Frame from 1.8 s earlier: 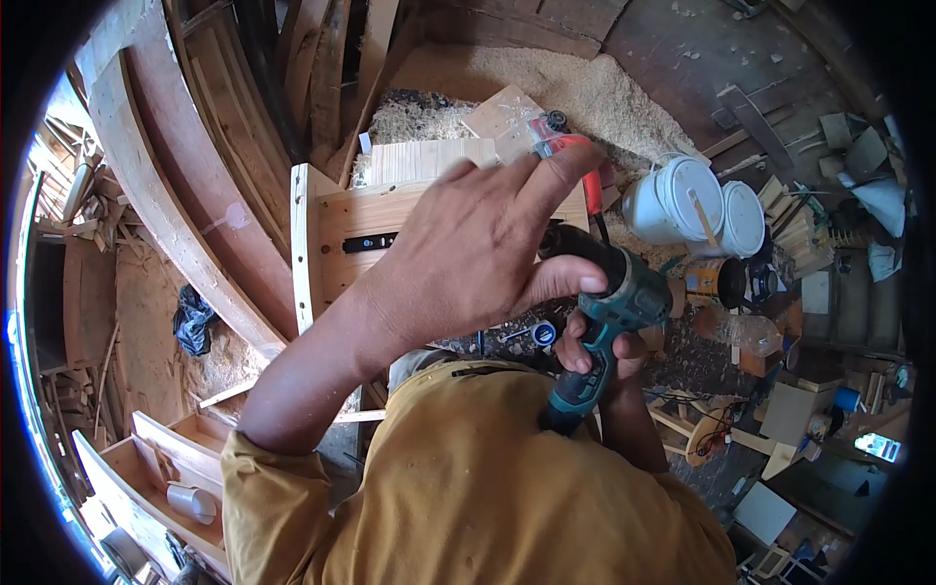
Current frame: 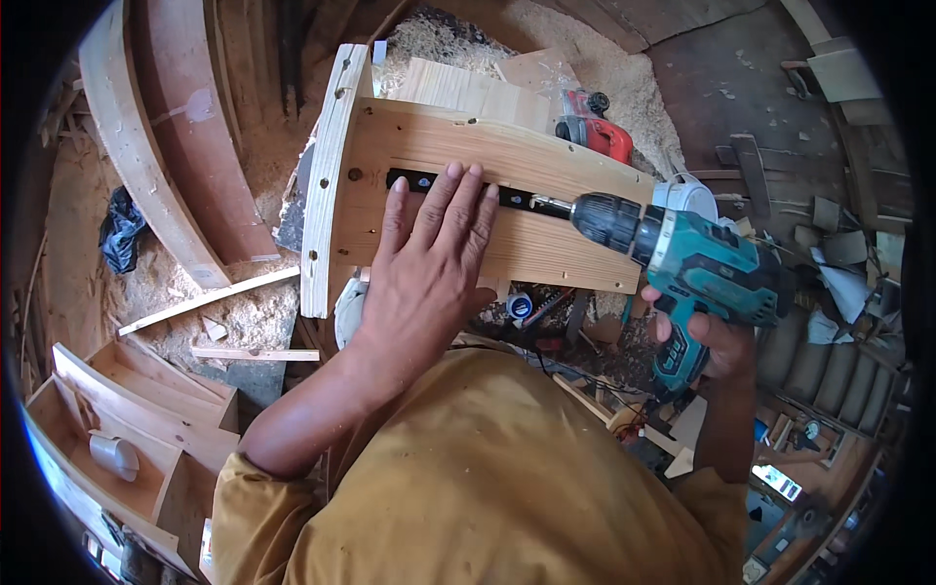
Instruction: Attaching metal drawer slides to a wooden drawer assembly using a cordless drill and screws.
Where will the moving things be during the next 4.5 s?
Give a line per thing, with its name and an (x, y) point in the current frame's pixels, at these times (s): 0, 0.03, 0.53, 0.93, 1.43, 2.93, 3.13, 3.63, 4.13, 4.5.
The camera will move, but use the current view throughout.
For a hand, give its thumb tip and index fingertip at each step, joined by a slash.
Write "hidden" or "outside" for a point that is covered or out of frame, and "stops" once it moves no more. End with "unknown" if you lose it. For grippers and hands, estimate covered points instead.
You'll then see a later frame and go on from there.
teal cordless drill: (699, 271) (694, 266) (699, 261) (697, 230) (700, 236) (727, 231) (730, 231) (731, 244) (730, 246) (686, 225)
left hand: (492, 290)/(498, 198) (484, 285)/(488, 193) (475, 263)/(491, 197) (476, 264)/(490, 200) (482, 270)/(491, 200) stops
right hand: (697, 324)/(679, 251) (691, 320)/(675, 247) (682, 318)/(677, 260) (690, 301)/(693, 230) (673, 329)/(659, 236) (709, 325)/(692, 245) (717, 300)/(715, 222) (713, 330)/(707, 250) (721, 323)/(710, 237) (698, 315)/(688, 225)

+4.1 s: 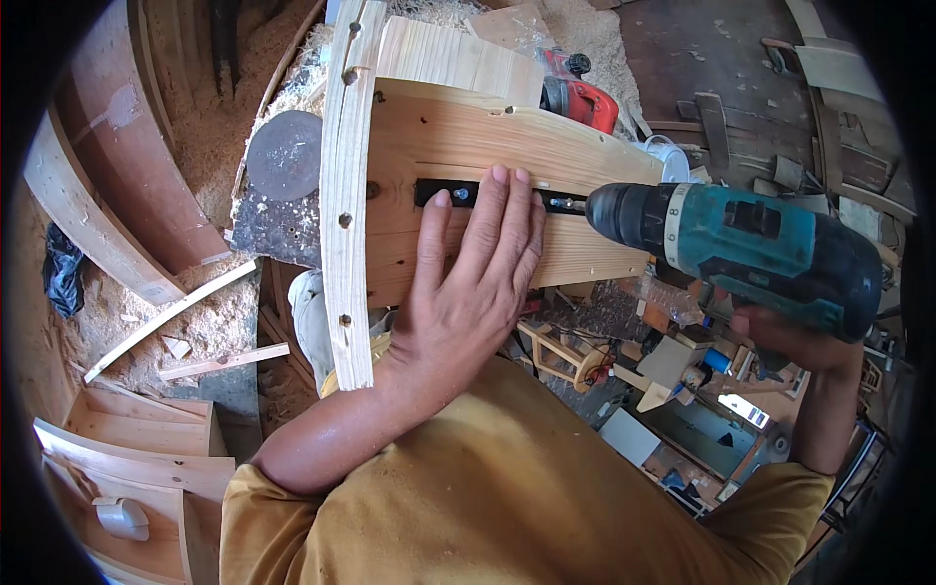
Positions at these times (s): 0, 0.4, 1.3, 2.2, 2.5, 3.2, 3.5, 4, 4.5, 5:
teal cordless drill: (746, 252) (721, 240) (719, 314) (605, 309) (602, 319) stops
right hand: (739, 324)/(740, 253) (732, 329)/(727, 246) (712, 346)/(693, 305) (586, 296)/(569, 293) (502, 349)/(498, 352) (415, 502)/(407, 493) (424, 526)/(423, 516) (438, 546)/(443, 538) (440, 548)/(447, 542) (410, 577)/(410, 574)

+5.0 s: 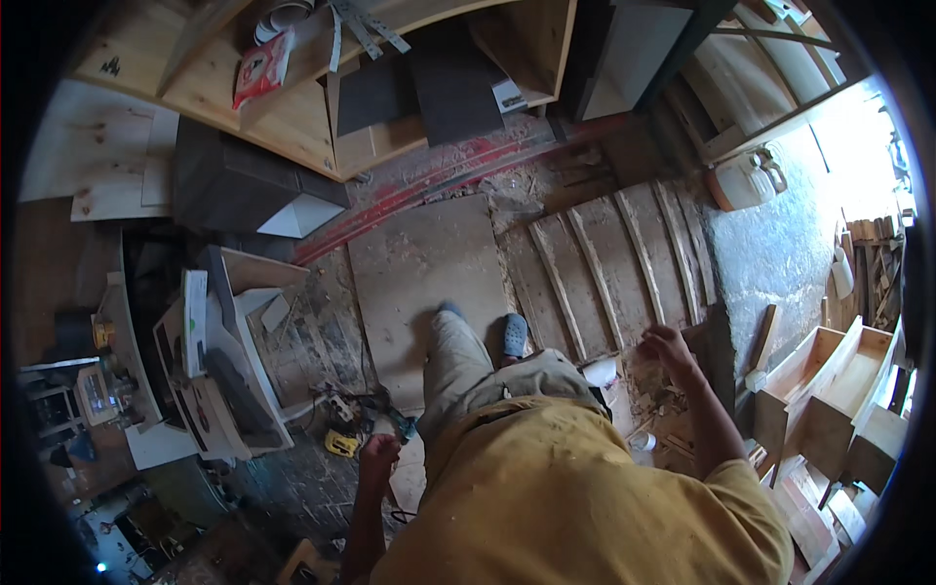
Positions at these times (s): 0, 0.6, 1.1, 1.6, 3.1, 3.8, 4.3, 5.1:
left hand: (399, 443)/(401, 443) (372, 222)/(376, 237) (423, 193)/(433, 183) (482, 167)/(489, 164) (625, 357)/(612, 347) (729, 479)/(723, 474) (634, 434)/(630, 428) (726, 513)/(724, 508)
right hand: (646, 339)/(643, 345) (595, 357)/(590, 360) (574, 369)/(567, 375) (526, 410)/(520, 407) (457, 467)/(448, 463) (586, 552)/(584, 550) (600, 576)/(597, 574) (604, 554)/(602, 554)

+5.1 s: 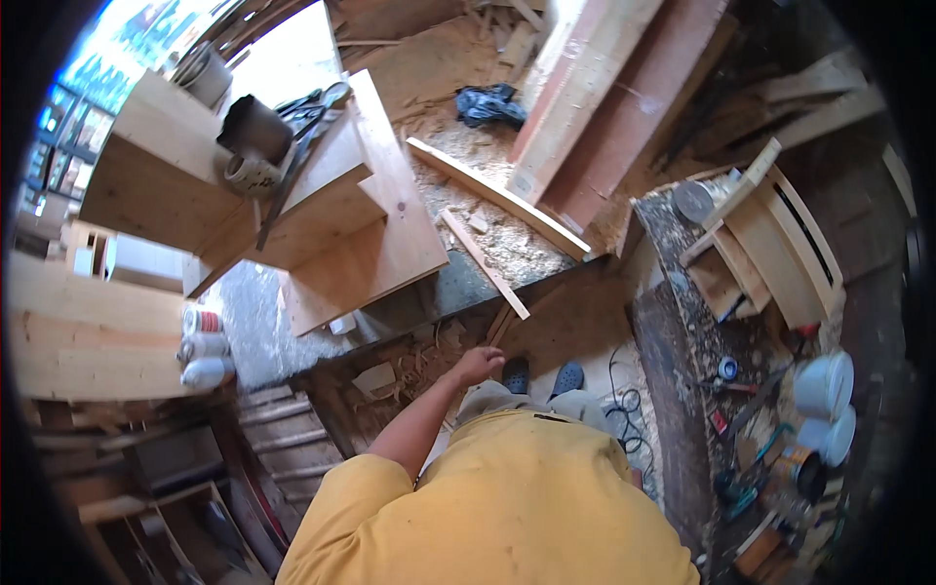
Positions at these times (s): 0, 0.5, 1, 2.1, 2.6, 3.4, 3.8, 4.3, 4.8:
long thin wood strip: hidden hidden hidden hidden hidden (501, 187) (498, 189) (515, 215) (447, 282)
left hand: (498, 360)/(498, 355) (461, 427)/(458, 428) (458, 389)/(457, 389) (463, 228)/(451, 229) (480, 256)/(462, 256) (490, 266)/(474, 255) (533, 184)/(532, 177) (558, 207)/(558, 199) (525, 272)/(523, 265)
right hand: (616, 466)/(615, 469) (654, 383)/(654, 390) (644, 372)/(647, 382) (522, 169)/(525, 176) (457, 202)/(453, 202) (517, 186)/(511, 184) (558, 172)/(553, 165) (582, 194)/(580, 186) (551, 258)/(546, 251)

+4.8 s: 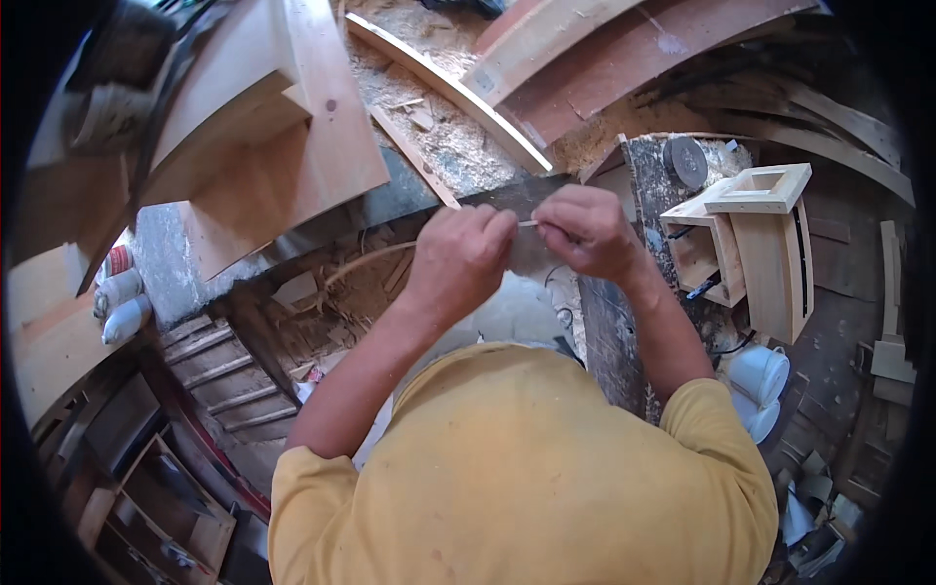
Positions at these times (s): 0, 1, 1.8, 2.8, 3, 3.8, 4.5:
long thin wood strip: (395, 249) (427, 309) (419, 326) (423, 336) (424, 339) (431, 337) (451, 334)
left hand: (504, 238)/(505, 231) (537, 315)/(532, 311) (528, 330)/(522, 327) (521, 340)/(515, 332) (525, 340)/(518, 337) (528, 336)/(518, 333) (534, 350)/(523, 347)
right hand: (544, 224)/(540, 217) (552, 314)/(554, 310) (541, 330)/(543, 326) (544, 339)/(547, 336) (547, 341)/(549, 336) (542, 338)/(548, 335) (549, 354)/(549, 356)

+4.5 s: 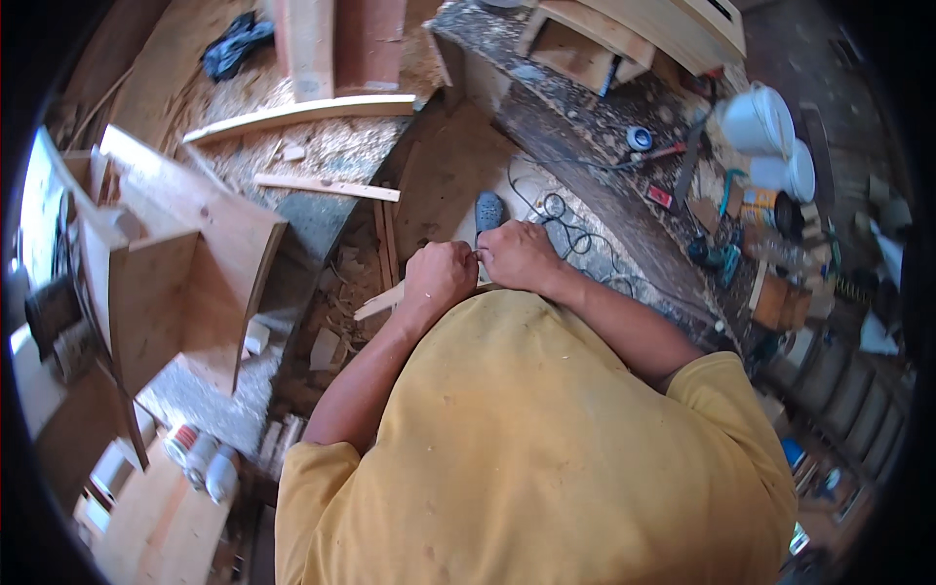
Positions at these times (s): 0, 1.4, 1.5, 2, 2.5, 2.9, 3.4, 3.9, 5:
long thin wood strip: (388, 298) (643, 99) stops
short thin wood piece: hidden (711, 174) (715, 161) (689, 145) (682, 172) (681, 142) (689, 152) stops
left hand: (470, 259)/(463, 263) (701, 181)/(695, 180) (708, 167)/(703, 171) (678, 138)/(670, 138) (674, 174)/(664, 172) (675, 137)/(674, 148) (680, 149)/(672, 152) (677, 148)/(676, 148) (690, 144)/(684, 152)
right hand: (486, 253)/(491, 254) (720, 175)/(719, 172) (724, 167)/(722, 165) (704, 152)/(702, 151) (688, 181)/(694, 185) (711, 179)/(708, 190) (697, 160)/(697, 153) (685, 157)/(689, 160) (696, 150)/(695, 152)

